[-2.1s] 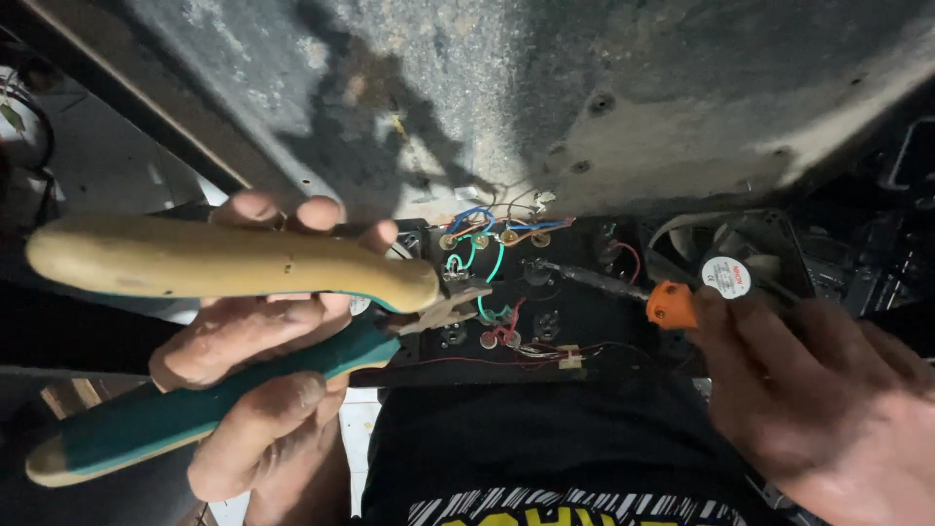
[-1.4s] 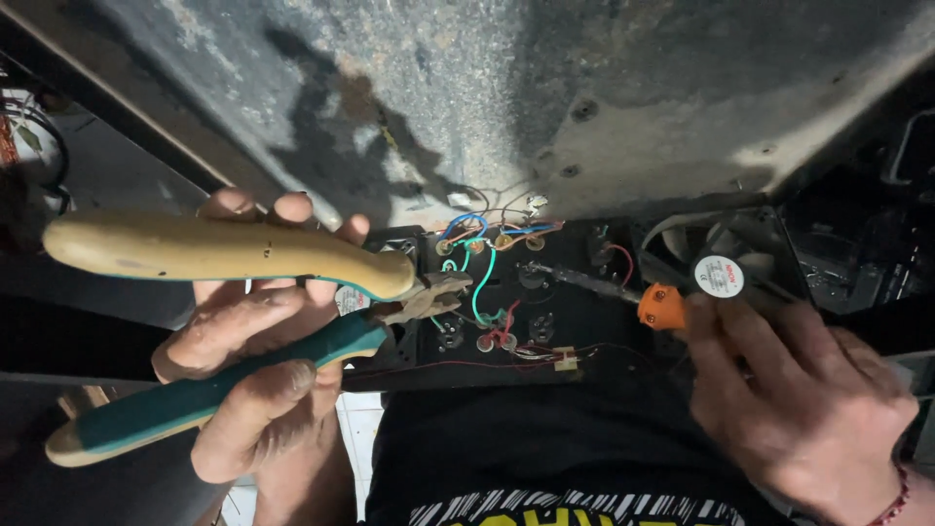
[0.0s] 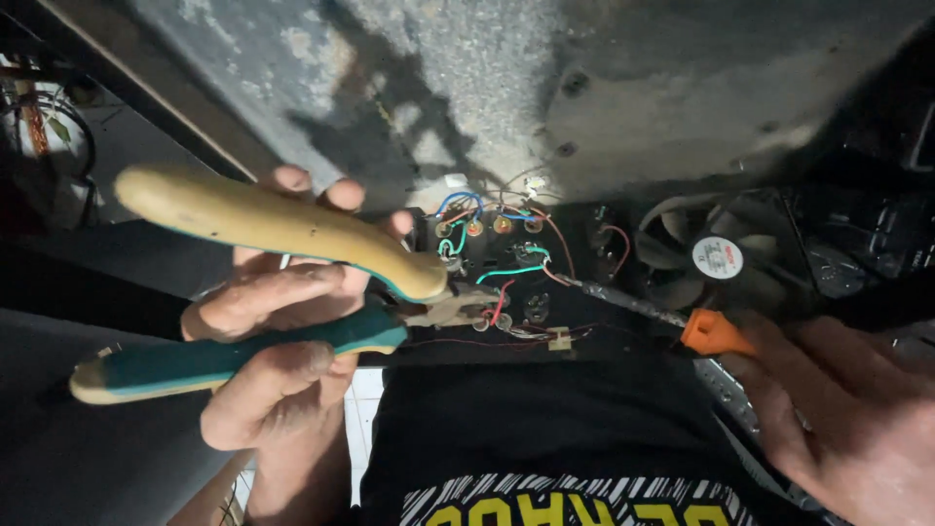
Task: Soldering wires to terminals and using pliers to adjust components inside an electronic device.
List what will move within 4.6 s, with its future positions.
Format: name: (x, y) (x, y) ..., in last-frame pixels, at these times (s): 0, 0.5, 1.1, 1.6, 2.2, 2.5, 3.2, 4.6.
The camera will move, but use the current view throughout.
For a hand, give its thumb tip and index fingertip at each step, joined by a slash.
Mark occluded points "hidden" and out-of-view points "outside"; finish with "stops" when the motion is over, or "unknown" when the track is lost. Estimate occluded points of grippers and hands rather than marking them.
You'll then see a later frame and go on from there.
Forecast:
yellow and teal pliers: (299, 289) (261, 284) (307, 279) (245, 211) (262, 213) (301, 220) (342, 235) (216, 242)
orange-handled soldering iron: (709, 332) (750, 327) (690, 325) (682, 322) (681, 322) (749, 297) (827, 267) (616, 259)
long green wire: (507, 272) (480, 269) (480, 269) (480, 269) (480, 269) (480, 269) (484, 304) (429, 293)
left hand: (329, 362)/(347, 295) (310, 342)/(310, 261) (345, 331)/(359, 261) (293, 239)/(293, 212) (306, 257)/(310, 196) (348, 263)/(342, 213) (404, 280)/(396, 242) (283, 280)/(265, 232)
right hand: (728, 363)/(752, 338) (784, 367)/(801, 347) (718, 357)/(722, 354) (708, 357)/(718, 353) (718, 361)/(707, 337) (734, 301)/(751, 281) (793, 256)/(792, 260) (653, 300)/(625, 301)

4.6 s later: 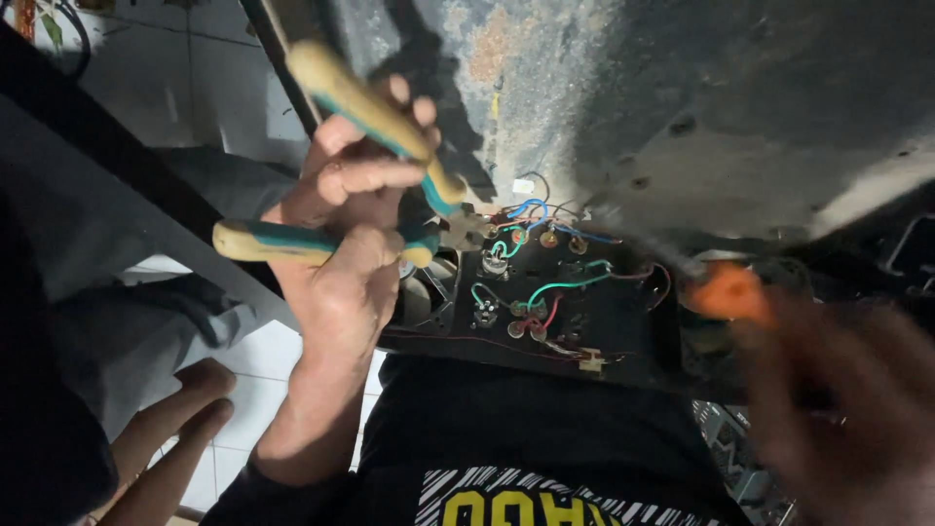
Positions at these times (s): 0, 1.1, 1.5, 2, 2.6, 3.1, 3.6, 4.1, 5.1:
yellow and teal pliers: (358, 187) (585, 380) (584, 361) (573, 363) (388, 238) (361, 201) (370, 201) (378, 200) (393, 204)
orange-handled soldering iron: (723, 289) (815, 251) (797, 257) (778, 258) (705, 305) (615, 311) (607, 310) (603, 314) (603, 317)
long green wire: (564, 285) (612, 317) (593, 305) (602, 289) (556, 293) stops
left hand: (401, 241)/(422, 188) (538, 383)/(575, 318) (543, 366)/(547, 335) (518, 360)/(584, 305) (422, 246)/(407, 149) (383, 223)/(391, 191) (399, 232)/(413, 205) (409, 229)/(415, 201) (415, 222)/(431, 204)
right hand: (759, 333)/(724, 330) (838, 285)/(845, 272) (818, 287)/(823, 276) (795, 291)/(811, 268) (731, 332)/(738, 300) (655, 304)/(662, 307) (669, 305)/(655, 311) (649, 311)/(644, 317) (636, 313)/(651, 343)

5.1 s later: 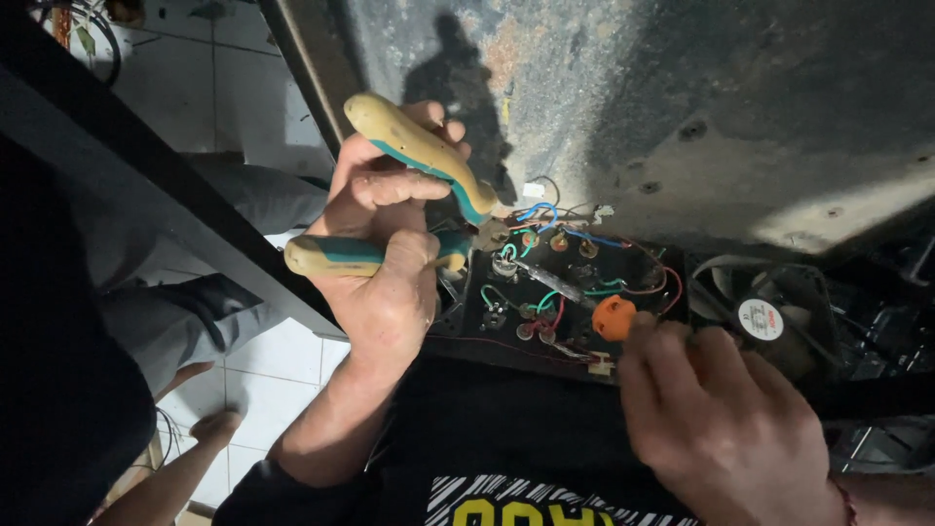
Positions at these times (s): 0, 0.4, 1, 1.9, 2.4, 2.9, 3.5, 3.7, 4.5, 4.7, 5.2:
yellow and teal pliers: (406, 202) (413, 205) (468, 157) (590, 134) (596, 131) (458, 164) (378, 178) (374, 181) (384, 180) (372, 182) (369, 164)
orange-handled soldering iron: (612, 317) (609, 326) (611, 324) (619, 324) (622, 323) (619, 320) (618, 316) (617, 320) (611, 320) (609, 322) (591, 307)
left hand: (428, 220)/(443, 201) (433, 238)/(453, 210) (474, 198)/(516, 170) (559, 183)/(610, 167) (577, 162)/(605, 168) (469, 169)/(510, 144) (384, 180)/(373, 189) (383, 186)/(367, 193) (412, 196)/(406, 197) (392, 184)/(378, 189) (401, 159)/(383, 147)
right hand: (645, 313)/(661, 344) (641, 327)/(648, 343) (640, 328)/(647, 353) (645, 323)/(659, 362) (646, 325)/(661, 366) (655, 322)/(665, 351) (657, 309)/(661, 325) (663, 317)/(659, 331) (653, 320)/(648, 329) (647, 322)/(648, 330) (645, 297)/(642, 324)

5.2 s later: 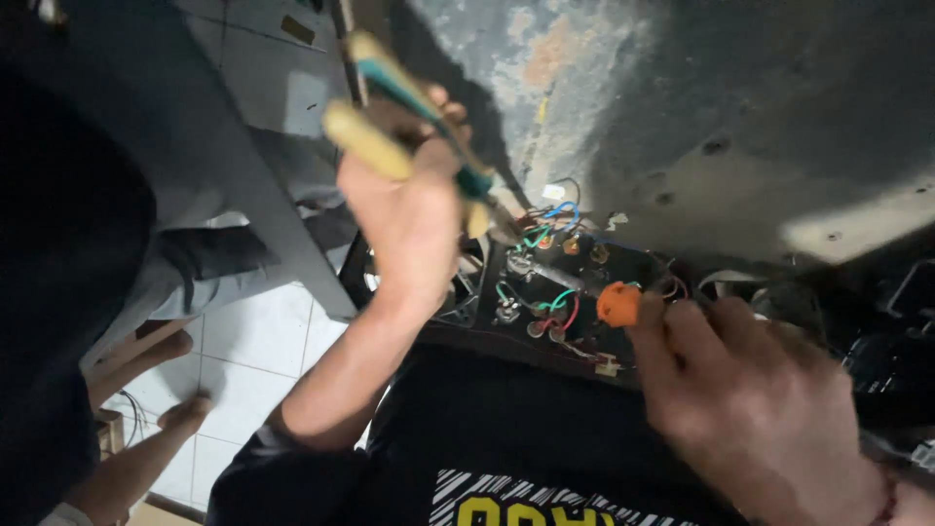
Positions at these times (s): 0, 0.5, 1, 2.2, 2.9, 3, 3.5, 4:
yellow and teal pliers: (416, 143) (404, 113) (415, 126) (487, 113) (479, 97) (487, 95) (475, 92) (428, 123)
orange-handled soldering iron: (618, 304) (589, 283) hidden (614, 233) (605, 229) (605, 233) (597, 248) (621, 227)
short green wire: (536, 238) (512, 257) hidden hidden hidden hidden hidden hidden
left hand: (448, 142)/(434, 128) (439, 121)/(445, 77) (441, 138)/(441, 134) (502, 153)/(529, 150) (494, 153)/(525, 138) (499, 152)/(533, 135) (491, 78)/(527, 95) (445, 99)/(455, 84)
right hand: (673, 298)/(668, 324) (646, 280)/(662, 335) (545, 258)/(568, 326) (528, 322)/(522, 309) (530, 318)/(520, 304) (529, 315)/(523, 298) (522, 327)/(519, 304) (554, 313)/(554, 330)

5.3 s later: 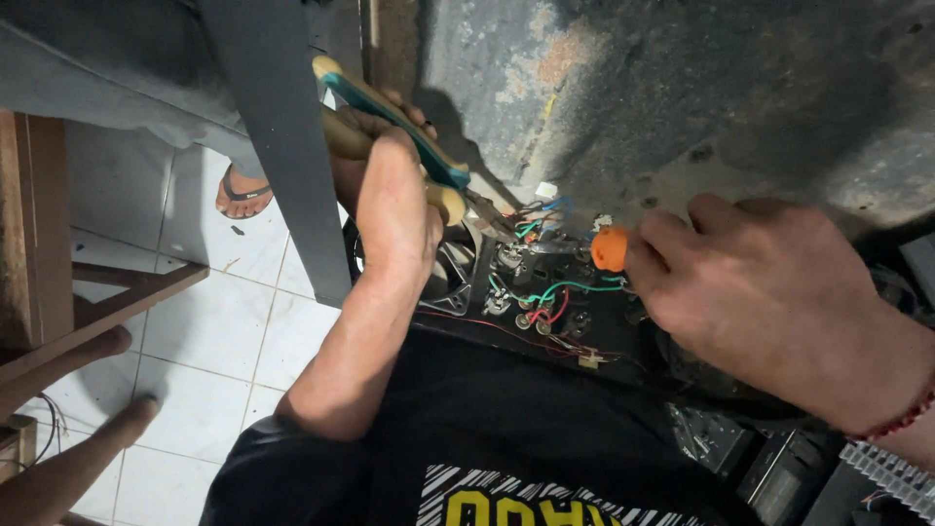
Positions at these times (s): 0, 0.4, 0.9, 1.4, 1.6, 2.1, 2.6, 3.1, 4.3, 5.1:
yellow and teal pliers: (409, 146) (407, 148) (407, 148) (404, 145) (406, 146) (407, 147) (417, 151) (439, 84) (425, 87) (414, 65)
orange-handled soldering iron: (609, 248) (602, 251) (606, 254) (617, 253) (611, 256) (591, 269) (588, 275) (558, 274) (684, 283) (609, 265)
short green wire: (529, 229) (525, 228) (523, 225) (524, 223) (523, 223) (518, 224) (517, 231) hidden (545, 190) (529, 154)
left hand: (398, 125)/(386, 103) (394, 125)/(391, 101) (386, 125)/(395, 111) (397, 134)/(389, 111) (400, 135)/(387, 111) (406, 134)/(402, 106) (416, 129)/(425, 125) (481, 102)/(468, 68) (433, 67)/(409, 69) (436, 67)/(423, 47)
right hand: (669, 247)/(680, 269) (653, 247)/(671, 288) (654, 274)/(661, 288) (678, 251)/(685, 288) (653, 272)/(662, 273) (623, 282)/(647, 309) (651, 301)/(668, 353) (594, 337)/(595, 356) (697, 308)/(749, 323) (644, 274)/(642, 266)

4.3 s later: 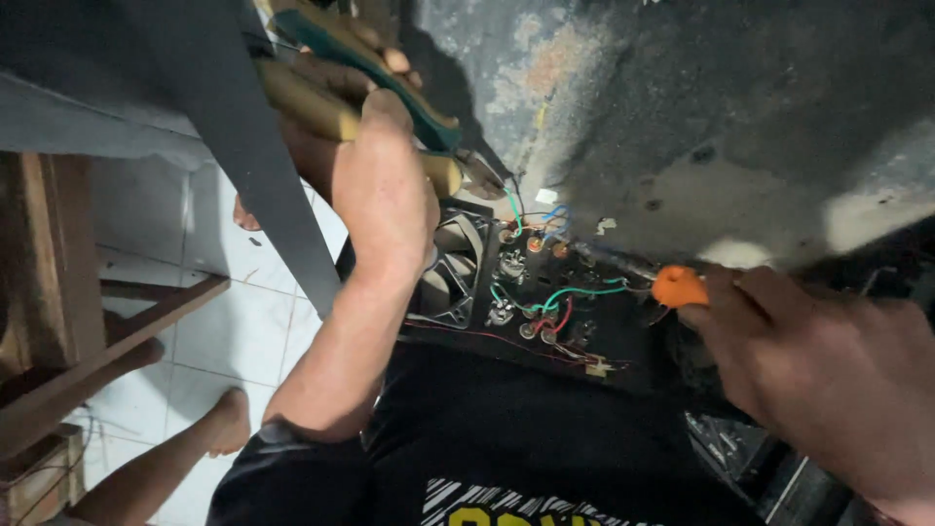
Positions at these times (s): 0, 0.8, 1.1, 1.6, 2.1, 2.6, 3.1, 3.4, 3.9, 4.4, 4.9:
yellow and teal pliers: (380, 114) (368, 91) (363, 80) (375, 80) (372, 95) (373, 124) (493, 131) (500, 136) (395, 106) (525, 150) (368, 114)
orange-handled soldering iron: (676, 286) (599, 269) (609, 273) (602, 267) (589, 278) (589, 278) (591, 282) (592, 286) (597, 283) stops
short green wire: (514, 209) (495, 171) (503, 154) (515, 141) (495, 153) (509, 165) (519, 173) (525, 177) (535, 184) (526, 177) (515, 168)
left hand: (387, 93)/(360, 99) (394, 89)/(375, 74) (404, 94)/(381, 79) (414, 85)/(391, 59) (406, 87)/(386, 105) (411, 137)/(397, 108) (519, 152)/(535, 110) (525, 155)/(524, 154) (425, 115)/(393, 79) (542, 167)/(572, 121) (426, 130)/(419, 119)
right hand: (690, 312)/(745, 326) (636, 277)/(633, 270) (630, 300)/(630, 267) (629, 275)/(626, 267) (627, 273)/(616, 287) (639, 287)/(630, 338) (640, 286)/(634, 331) (638, 294)/(630, 316) (624, 282)/(632, 317) (633, 289)/(640, 338) (636, 275)/(641, 321)

